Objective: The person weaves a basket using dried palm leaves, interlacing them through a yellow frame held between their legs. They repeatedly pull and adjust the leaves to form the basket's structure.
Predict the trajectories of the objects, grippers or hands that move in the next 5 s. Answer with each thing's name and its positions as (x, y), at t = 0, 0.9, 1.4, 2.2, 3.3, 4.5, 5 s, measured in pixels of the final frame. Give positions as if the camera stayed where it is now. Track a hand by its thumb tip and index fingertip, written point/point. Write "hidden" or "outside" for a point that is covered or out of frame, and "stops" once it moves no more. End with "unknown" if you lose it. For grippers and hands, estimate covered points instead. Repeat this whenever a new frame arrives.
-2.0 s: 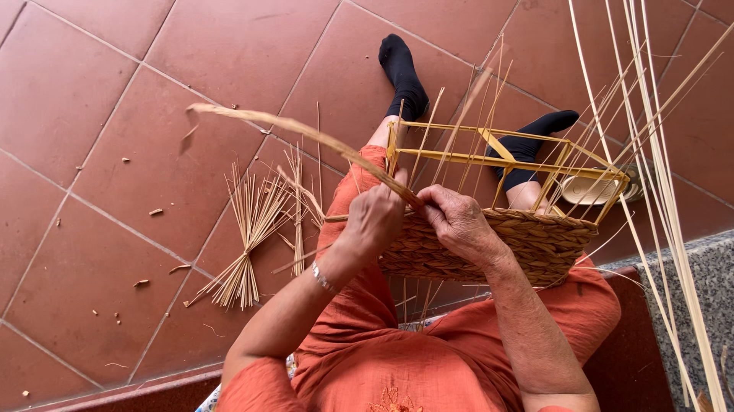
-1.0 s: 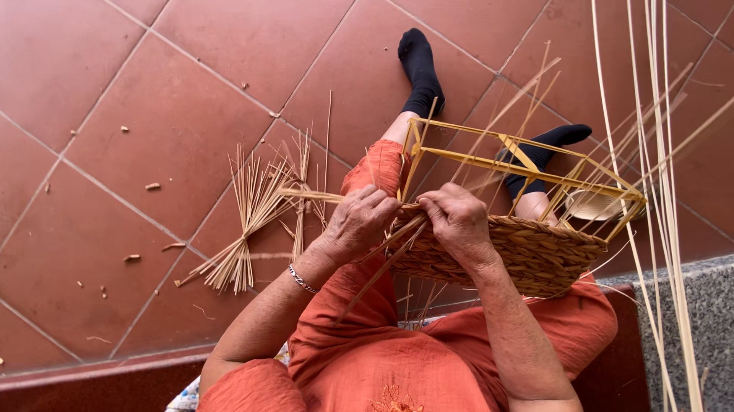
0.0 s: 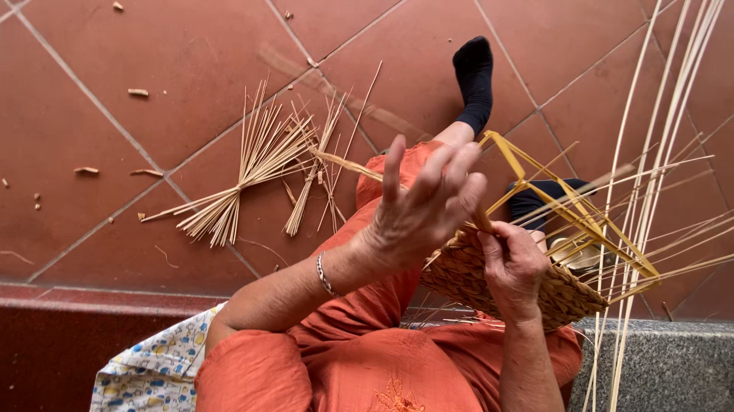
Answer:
woven basket on yellow frame: (539, 252) (548, 262) (553, 265) (543, 263) (552, 262) (539, 257) (543, 260)
dried palm leaf strand: (356, 168) (422, 204) (417, 230) (429, 224) (429, 224) (432, 133) (510, 145)
dried palm leaf strand: (479, 217) (538, 129) (550, 155) (474, 174) (472, 362) (487, 351) (496, 341)
left hand: (459, 206)/(460, 186) (447, 201)/(429, 197) (450, 212)/(436, 210) (439, 182)/(452, 158) (476, 328)/(500, 307) (440, 193)/(437, 189) (449, 205)/(464, 194)
right hand: (480, 232)/(489, 225) (489, 220)/(500, 214) (490, 220)/(517, 210) (465, 219)/(466, 204) (469, 242)/(459, 232) (475, 242)/(477, 248) (494, 205)/(509, 187)

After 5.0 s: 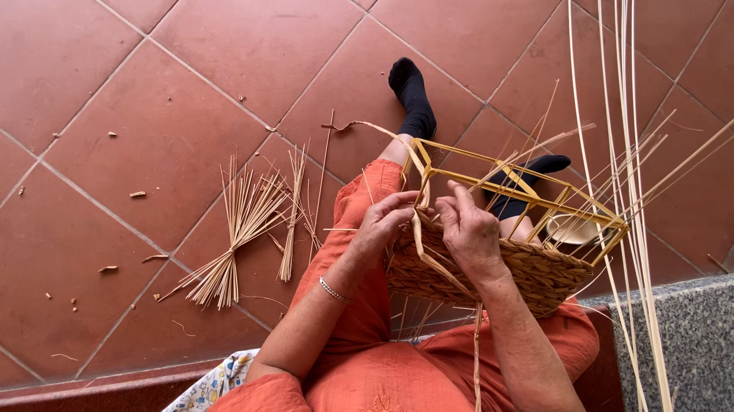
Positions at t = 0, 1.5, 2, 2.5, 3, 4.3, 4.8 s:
dried palm leaf strand: (401, 143) (543, 256) (587, 279) (609, 251) (593, 273) (618, 279) (583, 278)
dried palm leaf strand: (477, 326) (574, 300) (551, 287) (489, 274) (542, 298) hidden hidden
left hand: (407, 210)/(420, 198) (427, 224)/(436, 210) (427, 220)/(428, 208) (429, 229)/(428, 219) (413, 235)/(415, 231) (446, 222)/(449, 213) (431, 209)/(433, 201)
right hand: (438, 198)/(449, 179) (597, 321)/(578, 312) (454, 230)/(465, 203) (465, 224)/(465, 224) (440, 215)/(459, 219) (485, 234)/(488, 231) (460, 239)/(474, 243)

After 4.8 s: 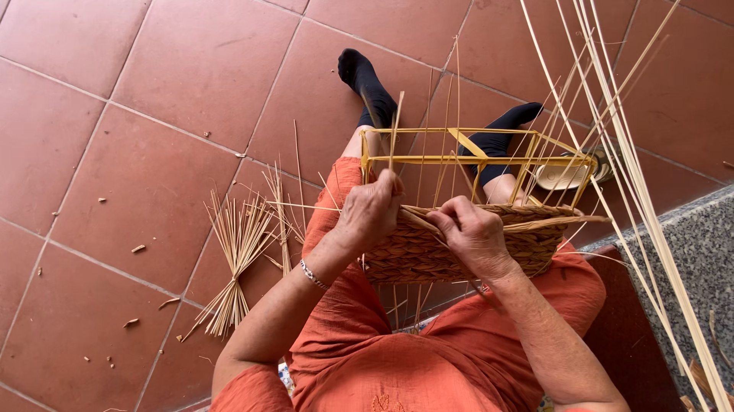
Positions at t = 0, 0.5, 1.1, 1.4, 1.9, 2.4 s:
woven basket on yellow frame: (470, 212) (472, 209) (465, 212) (468, 214) (450, 206) (433, 207)
dried palm leaf strand: (528, 225) (534, 237) (473, 233) (532, 241) (479, 235) (471, 231)
left hand: (397, 192)/(395, 184) (411, 191)/(417, 184) (418, 214)/(427, 196) (404, 216)/(407, 207) (403, 188)/(404, 178) (386, 197)/(382, 192)
right hand: (429, 214)/(445, 214) (438, 220)/(443, 207) (443, 206)/(453, 209) (427, 202)/(452, 204) (561, 247)/(570, 257) outside

